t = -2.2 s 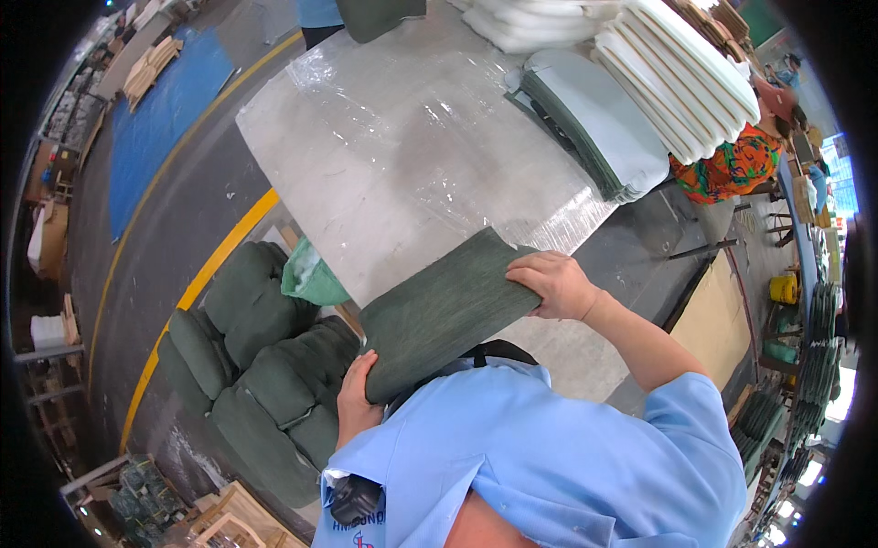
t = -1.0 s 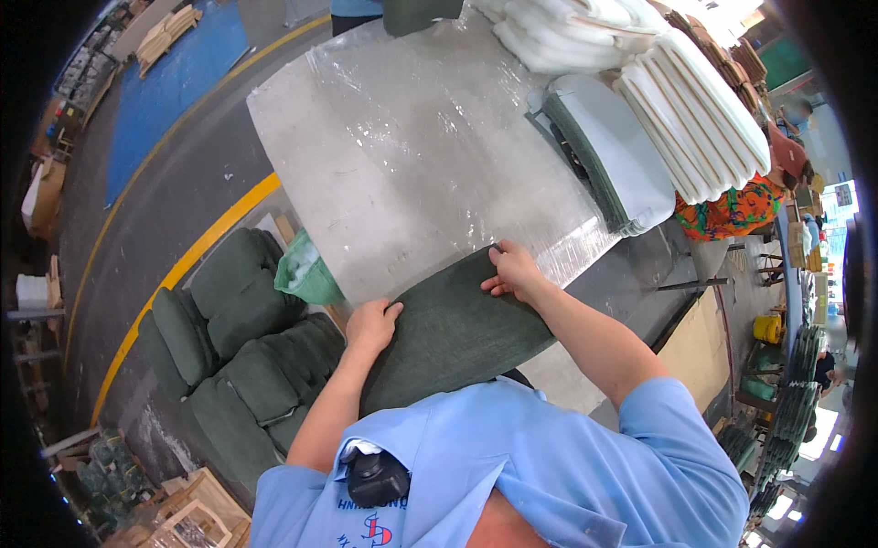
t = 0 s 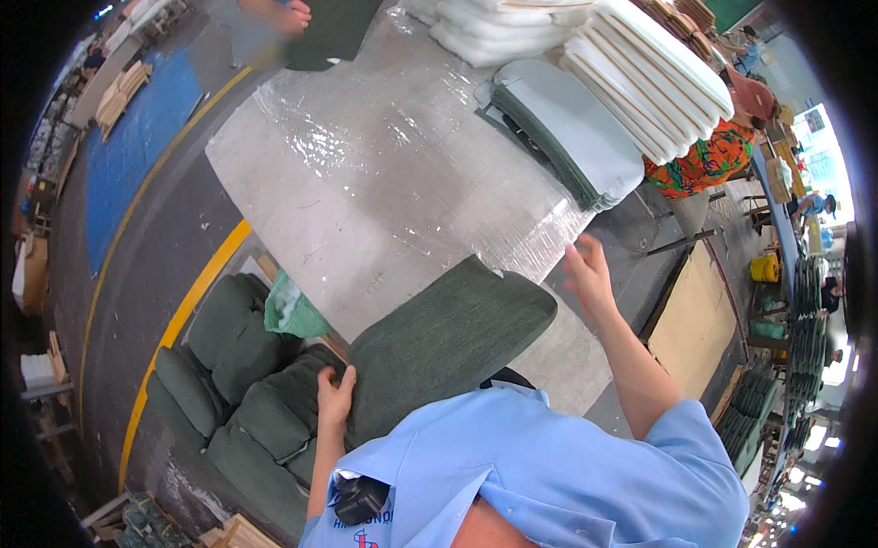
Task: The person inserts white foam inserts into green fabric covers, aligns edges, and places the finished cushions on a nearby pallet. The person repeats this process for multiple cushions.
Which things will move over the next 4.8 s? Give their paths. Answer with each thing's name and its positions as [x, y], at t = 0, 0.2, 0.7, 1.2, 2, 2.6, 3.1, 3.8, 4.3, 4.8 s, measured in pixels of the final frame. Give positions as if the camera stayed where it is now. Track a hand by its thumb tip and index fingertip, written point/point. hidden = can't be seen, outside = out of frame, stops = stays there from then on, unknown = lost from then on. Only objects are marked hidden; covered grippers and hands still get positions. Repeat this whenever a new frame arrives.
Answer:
green fabric cushion with white foam insert: [446, 342] [442, 344] [471, 239] [422, 360] [444, 361] [443, 366] [437, 360] [446, 369] [442, 363] [438, 312]
left hand: [352, 367]/[337, 368] [349, 370]/[362, 368] [391, 362]/[395, 345] [374, 322]/[378, 315] [392, 325]/[380, 329] [389, 323]/[377, 326] [374, 429]/[334, 396] [382, 398]/[329, 388] [348, 363]/[347, 381] [318, 333]/[336, 332]
right hand: [565, 245]/[576, 236] [533, 298]/[542, 290] [526, 287]/[522, 234] [485, 381]/[445, 375] [426, 299]/[431, 292] [422, 293]/[426, 291] [512, 327]/[537, 282] [491, 326]/[529, 303] [476, 286]/[500, 294] [542, 232]/[525, 243]

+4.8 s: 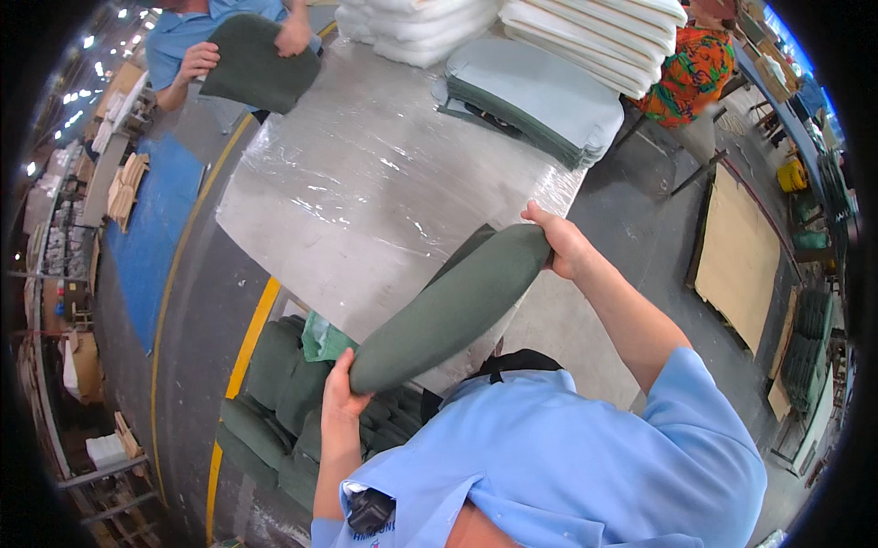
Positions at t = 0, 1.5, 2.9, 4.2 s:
green fabric cushion with white foam insert: [450, 307] [418, 275] [460, 335] [459, 340]
left hand: [348, 349]/[366, 345] [430, 347]/[404, 323] [410, 331]/[399, 329] [402, 312]/[400, 323]
right hand: [527, 205]/[520, 221] [453, 274]/[456, 243] [475, 264]/[478, 263] [462, 256]/[465, 265]

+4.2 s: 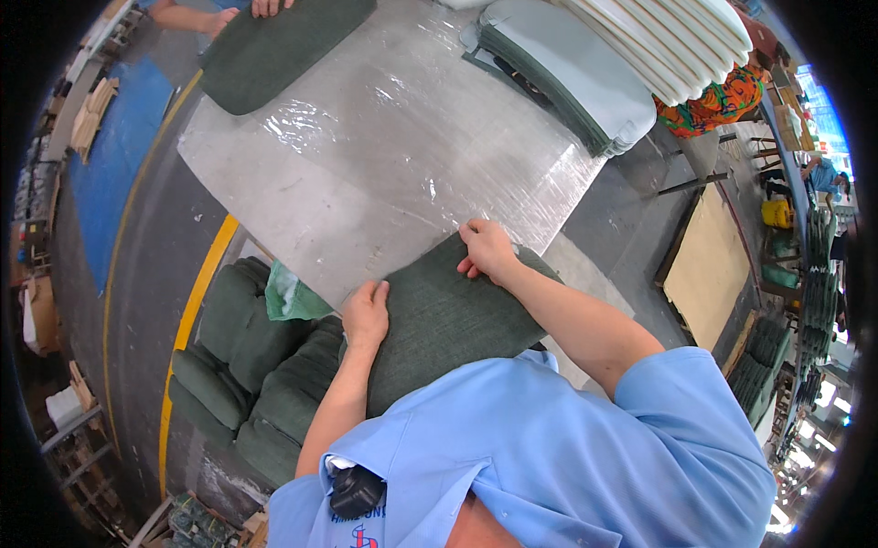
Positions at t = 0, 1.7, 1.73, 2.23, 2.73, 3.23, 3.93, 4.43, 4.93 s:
green fabric cushion with white foam insert: [446, 318] [442, 301] [444, 296] [451, 316] [442, 315] [397, 233] [416, 233] [398, 241] [401, 237]
left hand: [384, 281]/[378, 290] [412, 363]/[385, 331] [406, 369]/[381, 336] [347, 363]/[345, 354] [335, 338]/[346, 344] [275, 110]/[301, 105] [363, 117]/[364, 88] [370, 120]/[380, 91] [385, 111]/[393, 97]
right hand: [461, 225]/[459, 234] [539, 303]/[525, 261] [544, 304]/[530, 258] [521, 271]/[532, 278] [525, 239]/[526, 262] [564, 256]/[509, 269] [411, 188]/[412, 171] [399, 137]/[398, 139] [395, 123]/[404, 138]

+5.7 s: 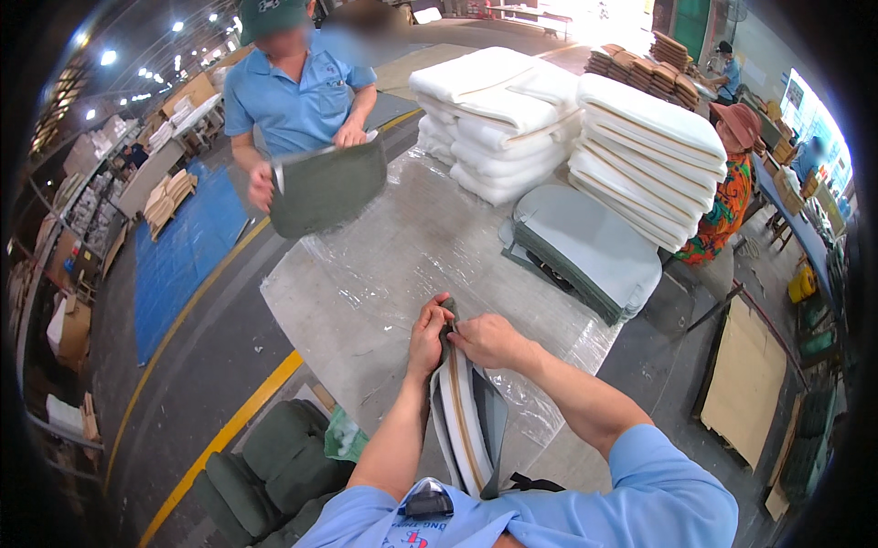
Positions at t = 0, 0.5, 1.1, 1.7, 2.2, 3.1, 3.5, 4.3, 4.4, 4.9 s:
left hand: [437, 305]/[450, 314] [419, 279]/[440, 285] [437, 295]/[452, 289] [439, 293]/[453, 285] [439, 290]/[453, 286] [430, 299]/[427, 283] [412, 320]/[412, 318] [365, 450]/[368, 442] [359, 447]/[363, 439] [389, 484]/[381, 457]
right hand: [449, 338]/[465, 342] [443, 341]/[455, 342] [451, 320]/[457, 303] [447, 300]/[452, 298] [441, 298]/[444, 298] [436, 295]/[441, 300] [425, 315]/[429, 290] [433, 321]/[435, 299] [429, 320]/[431, 299] [411, 320]/[413, 299]

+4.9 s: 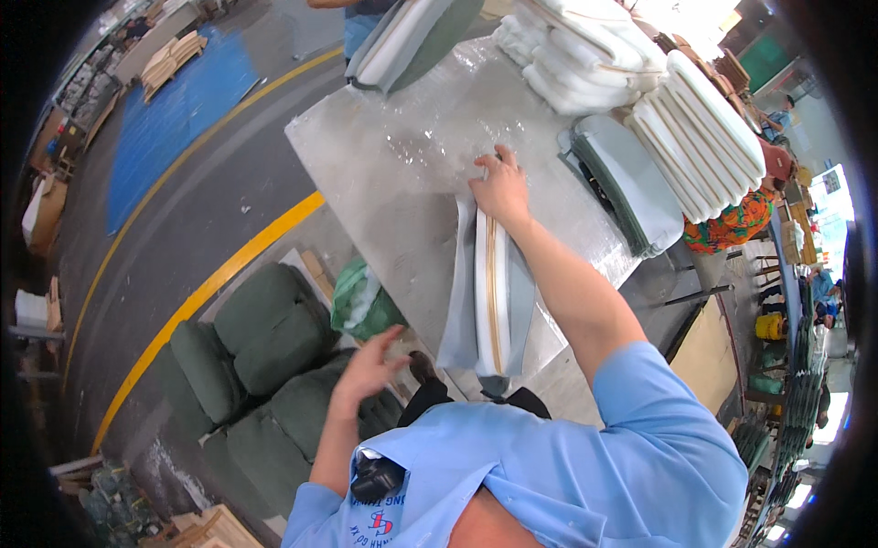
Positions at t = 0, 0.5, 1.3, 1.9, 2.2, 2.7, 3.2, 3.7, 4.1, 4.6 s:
green fabric cushion with white foam insert: [490, 285] [466, 280] [528, 280] [512, 267] [527, 264] [530, 268] [527, 276] [506, 279] [500, 277] [508, 274]
left hand: [405, 361]/[396, 330] [482, 377]/[448, 355] [414, 172]/[438, 173] [434, 165]/[457, 159] [431, 168]/[458, 160] [445, 120]/[471, 139] [483, 121]/[504, 136] [433, 170]/[452, 164] [425, 158]/[431, 156] [449, 148]/[452, 150]
right hand: [471, 181]/[476, 162] [490, 143]/[491, 155] [601, 347]/[588, 356] [573, 287]/[569, 294] [494, 176]/[473, 162] [480, 190]/[473, 197] [480, 198]/[476, 201] [483, 117]/[455, 134] [446, 123]/[416, 134] [468, 136]/[444, 127]

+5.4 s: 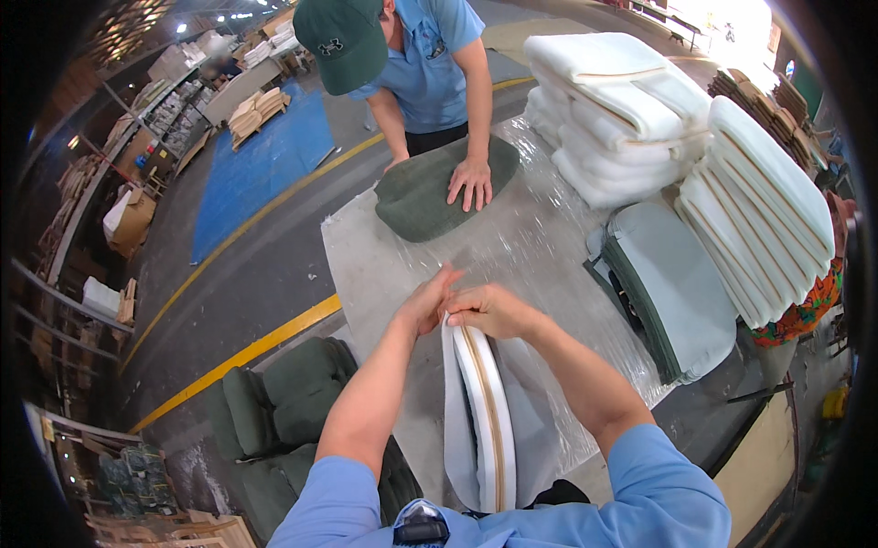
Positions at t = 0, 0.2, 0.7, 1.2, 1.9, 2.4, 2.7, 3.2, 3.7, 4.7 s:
green fabric cushion with white foam insert: [490, 414] [493, 416] [509, 417] [514, 427] [506, 400] [490, 384] [489, 405] [473, 408] [507, 411] [523, 420]
left hand: [448, 259]/[465, 272] [484, 240]/[507, 257] [452, 346]/[472, 342] [503, 380]/[523, 390] [467, 298]/[490, 314] [468, 284]/[492, 310] [463, 285]/[472, 297] [363, 337]/[378, 346] [370, 436]/[381, 441] [374, 412]/[398, 400]
right hand: [451, 325]/[445, 318] [454, 322]/[453, 321] [483, 336]/[486, 339] [496, 353]/[497, 354] [493, 346]/[488, 351] [483, 341]/[481, 347] [476, 326]/[467, 322] [623, 406]/[602, 390] [625, 361]/[594, 357] [649, 358]/[616, 366]

